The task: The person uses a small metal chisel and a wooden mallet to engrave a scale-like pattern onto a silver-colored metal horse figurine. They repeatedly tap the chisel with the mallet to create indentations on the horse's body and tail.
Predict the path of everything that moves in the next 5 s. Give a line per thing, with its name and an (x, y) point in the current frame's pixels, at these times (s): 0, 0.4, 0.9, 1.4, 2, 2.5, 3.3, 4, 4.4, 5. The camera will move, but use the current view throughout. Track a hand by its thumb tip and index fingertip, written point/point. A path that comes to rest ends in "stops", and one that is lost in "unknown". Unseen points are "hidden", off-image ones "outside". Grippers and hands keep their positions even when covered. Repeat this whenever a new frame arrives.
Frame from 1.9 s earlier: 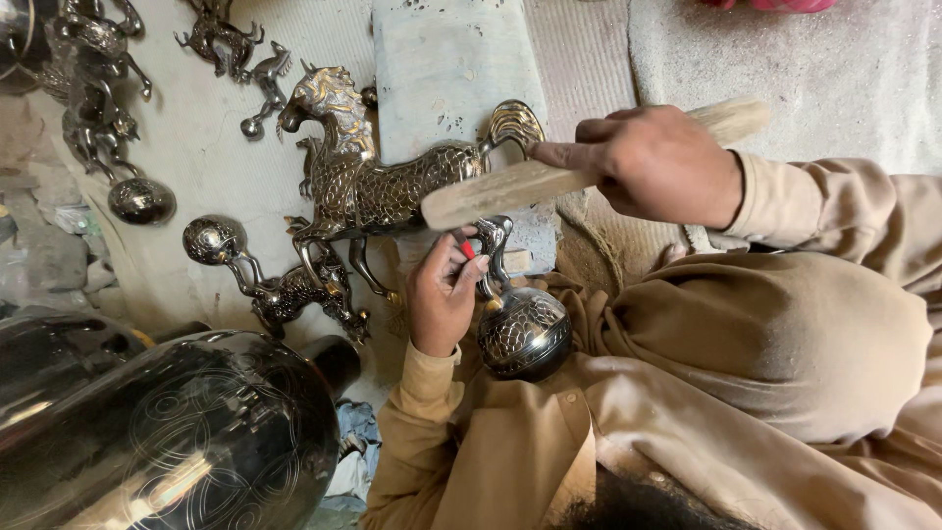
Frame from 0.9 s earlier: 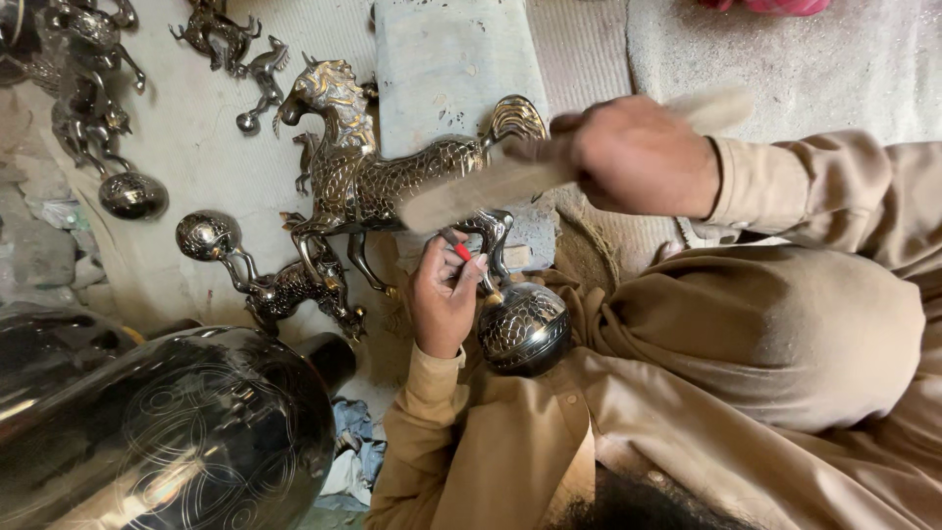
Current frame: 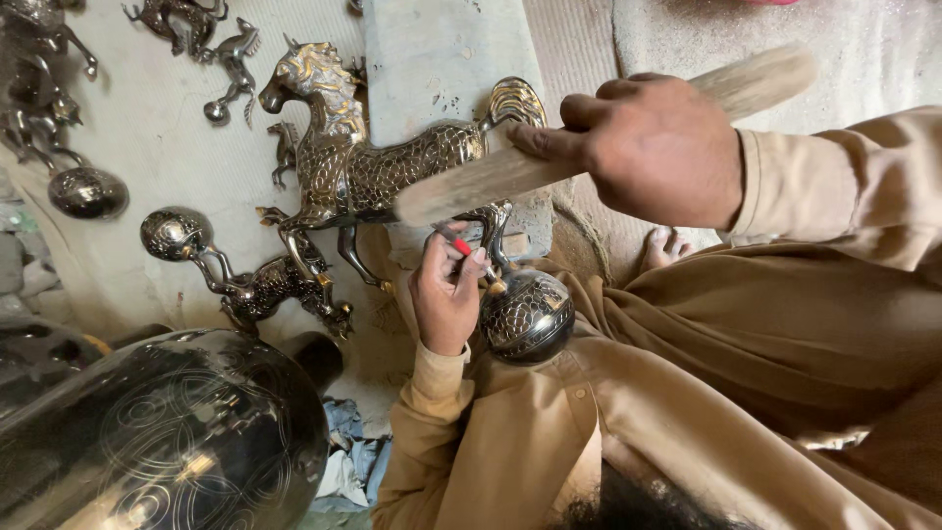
wooden mallet stick: (603, 135) (609, 138) (604, 114) (637, 118) (627, 121) (619, 126) (601, 127) (623, 127) (600, 121) (626, 112)
small metal chisel with red band: (459, 244) (433, 219) (466, 186) (478, 192) (481, 192) (482, 196) (483, 200) stops
left hand: (479, 254)/(467, 230) (459, 223)/(439, 208) (486, 198)/(465, 164) (491, 199)/(477, 182) (494, 202)/(477, 180) (497, 203)/(487, 193) (498, 212)/(488, 187) stops
right hand: (598, 148)/(514, 127) (616, 136)/(547, 106) (624, 129)/(560, 66) (629, 123)/(559, 87) (632, 124)/(563, 87) (627, 126)/(560, 90) (624, 140)/(559, 89) (630, 124)/(559, 94) (633, 139)/(561, 90) (633, 115)/(564, 86)

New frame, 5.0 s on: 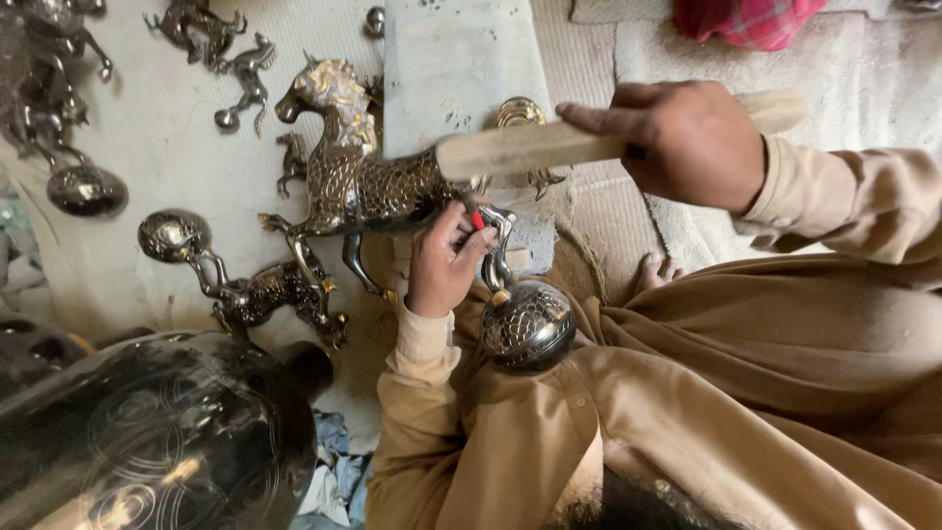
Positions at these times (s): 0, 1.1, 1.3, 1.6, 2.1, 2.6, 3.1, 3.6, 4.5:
wooden mallet stick: (618, 135) (595, 119) (577, 126) (590, 121) (600, 123) (572, 136) (576, 137) (597, 139) (539, 56)
small metal chisel with red band: (475, 218) (478, 222) (473, 224) (474, 222) (472, 226) (474, 234) (472, 237) (476, 236) (427, 132)
large engraved metal horse figurine on a ball: (397, 188) (398, 184) (395, 186) (394, 181) (396, 182) (390, 177) (391, 178) (398, 168) (394, 153)
left hand: (491, 232)/(486, 204) (493, 237)/(488, 214) (495, 234)/(482, 215) (496, 235)/(485, 218) (490, 239)/(482, 213) (492, 241)/(484, 226) (490, 248)/(482, 224) (494, 245)/(488, 230) (456, 150)/(430, 121)
right hand: (623, 140)/(563, 108) (606, 125)/(538, 86) (592, 142)/(528, 99) (595, 125)/(528, 94) (597, 123)/(528, 101) (589, 141)/(516, 107) (589, 143)/(512, 115) (599, 151)/(515, 130) (559, 64)/(488, 24)

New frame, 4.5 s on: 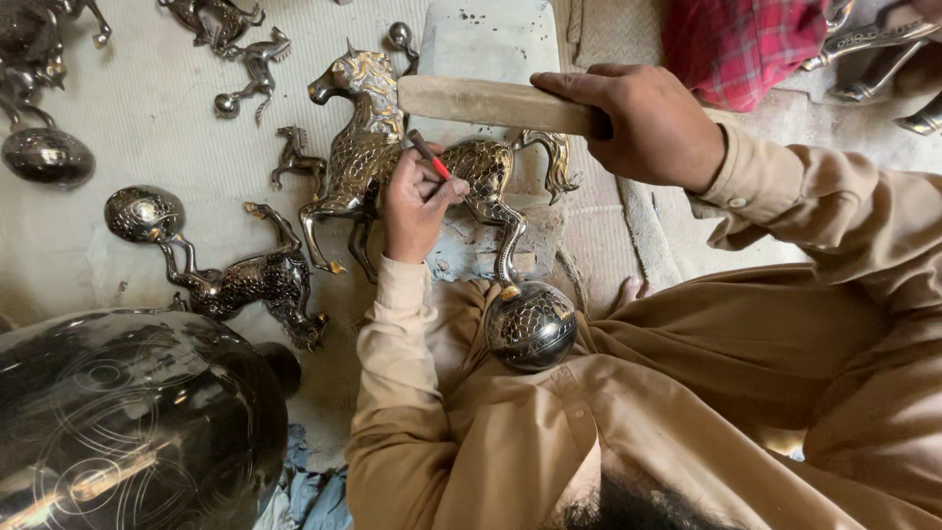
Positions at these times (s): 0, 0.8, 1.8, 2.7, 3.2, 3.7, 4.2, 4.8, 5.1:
wooden mallet stick: (571, 112) (588, 109) (581, 99) (597, 106) (603, 97) (594, 99) (579, 96) (621, 106) (584, 100)
small metal chisel with red band: (436, 162) (456, 165) (453, 164) (455, 165) (454, 169) (456, 170) (451, 174) (453, 178) (451, 183)
left hand: (460, 183)/(440, 153) (473, 188)/(469, 155) (473, 190)/(463, 161) (474, 196)/(467, 160) (473, 194)/(464, 164) (475, 196)/(466, 165) (471, 195)/(461, 168) (473, 197)/(461, 172) (472, 200)/(460, 182)
right hand: (585, 121)/(534, 77) (600, 120)/(545, 88) (602, 117)/(551, 64) (609, 118)/(556, 78) (612, 110)/(559, 67) (606, 103)/(555, 64) (609, 118)/(558, 57) (618, 112)/(558, 77) (608, 122)/(553, 69)

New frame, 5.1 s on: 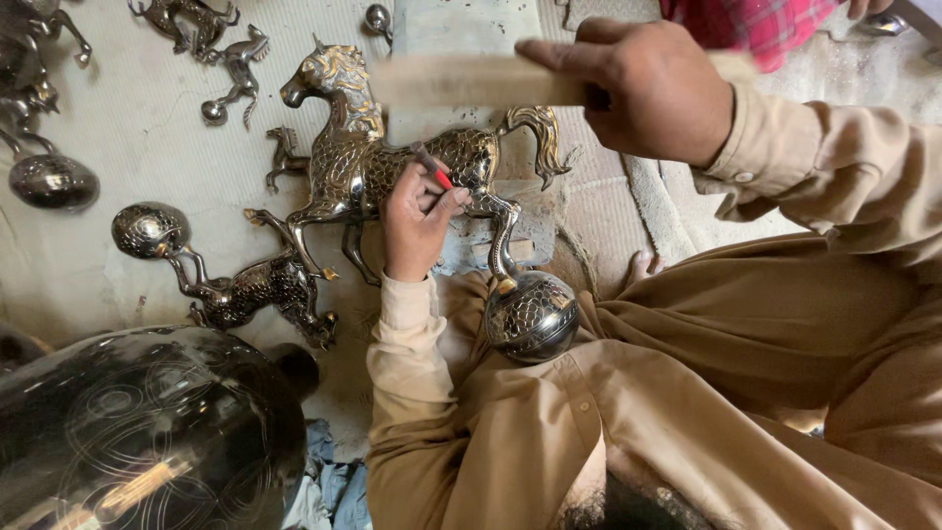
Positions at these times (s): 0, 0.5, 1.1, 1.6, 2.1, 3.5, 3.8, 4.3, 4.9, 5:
wooden mallet stick: (562, 78) (602, 84) (594, 94) (598, 90) (576, 105) (601, 115) (570, 130) (605, 123) (563, 143) (604, 124)
small metal chisel with red band: (439, 175) (440, 181) (440, 184) (440, 185) (441, 191) (447, 204) (443, 209) stops
left hand: (462, 191)/(447, 173) (464, 191)/(448, 175) (464, 194)/(447, 179) (462, 196)/(444, 182) (465, 197)/(449, 186) (467, 208)/(454, 207) (463, 211)/(447, 200) (466, 211)/(453, 203) stops
right hand: (591, 98)/(525, 49) (607, 97)/(528, 66) (600, 105)/(518, 77) (596, 97)/(522, 66) (591, 115)/(514, 78) (578, 134)/(504, 103) (570, 134)/(490, 110) (572, 141)/(505, 111) (560, 153)/(485, 129) (577, 149)/(501, 119)

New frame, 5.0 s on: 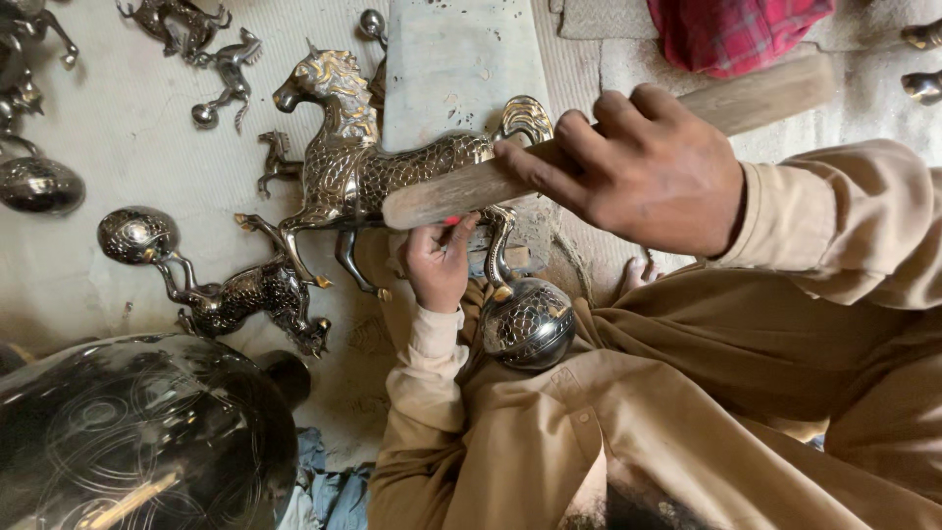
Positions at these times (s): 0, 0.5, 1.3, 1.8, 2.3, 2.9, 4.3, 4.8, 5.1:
wooden mallet stick: (606, 146) (587, 155) (560, 167) (576, 164) (608, 144) (615, 136) (598, 120) (603, 120) (630, 125)
small metal chisel with red band: (449, 221) (445, 240) hidden hidden hidden (451, 243) (464, 203) (481, 199) (486, 202)
large engraved metal horse figurine on a ball: (387, 180) (389, 181) (384, 180) (386, 183) (386, 185) (386, 184) (379, 184) (373, 189) (373, 194)
left hand: (467, 223)/(457, 214) (468, 229)/(447, 212) (469, 232)/(452, 216) (466, 234)/(451, 218) (470, 233)/(455, 217) (475, 230)/(464, 216) (482, 212)/(470, 202) (489, 215)/(485, 193) (494, 221)/(486, 203)
right hand: (579, 168)/(505, 139) (574, 175)/(501, 150) (575, 166)/(503, 153) (578, 162)/(502, 159) (585, 157)/(508, 158) (585, 155)/(507, 147) (610, 130)/(545, 96) (631, 131)/(583, 78) (643, 120)/(591, 104)

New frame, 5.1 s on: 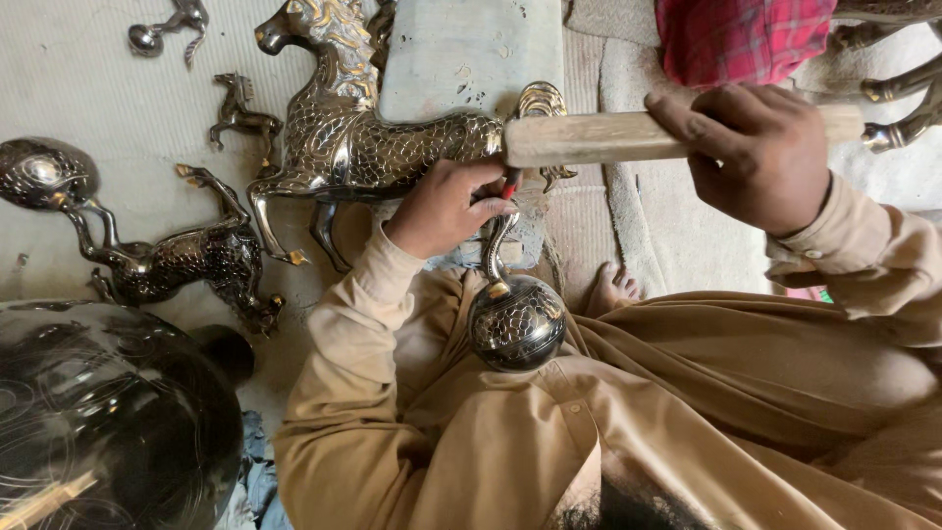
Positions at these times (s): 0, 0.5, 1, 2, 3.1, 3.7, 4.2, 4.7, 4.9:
wooden mallet stick: (683, 134) (674, 136) (670, 129) (673, 151) (671, 153) (658, 159) (663, 157) (669, 140) (681, 151)
small metal chisel with red band: (509, 187) (512, 188) (513, 188) (526, 202) (532, 210) stops
left hand: (514, 209)/(508, 187) (520, 213)/(521, 188) (518, 214)/(516, 186) (523, 228)/(522, 207) (526, 244)/(543, 212) (526, 247)/(548, 223) (526, 250)/(548, 221) (522, 251)/(544, 215) (522, 250)/(538, 220)
right hand: (692, 131)/(654, 103) (690, 144)/(667, 97) (696, 153)/(683, 83) (684, 145)/(674, 120) (678, 143)/(679, 134) (675, 153)/(672, 140) (676, 155)/(682, 145) (667, 148)/(683, 128) (672, 159)/(677, 131)

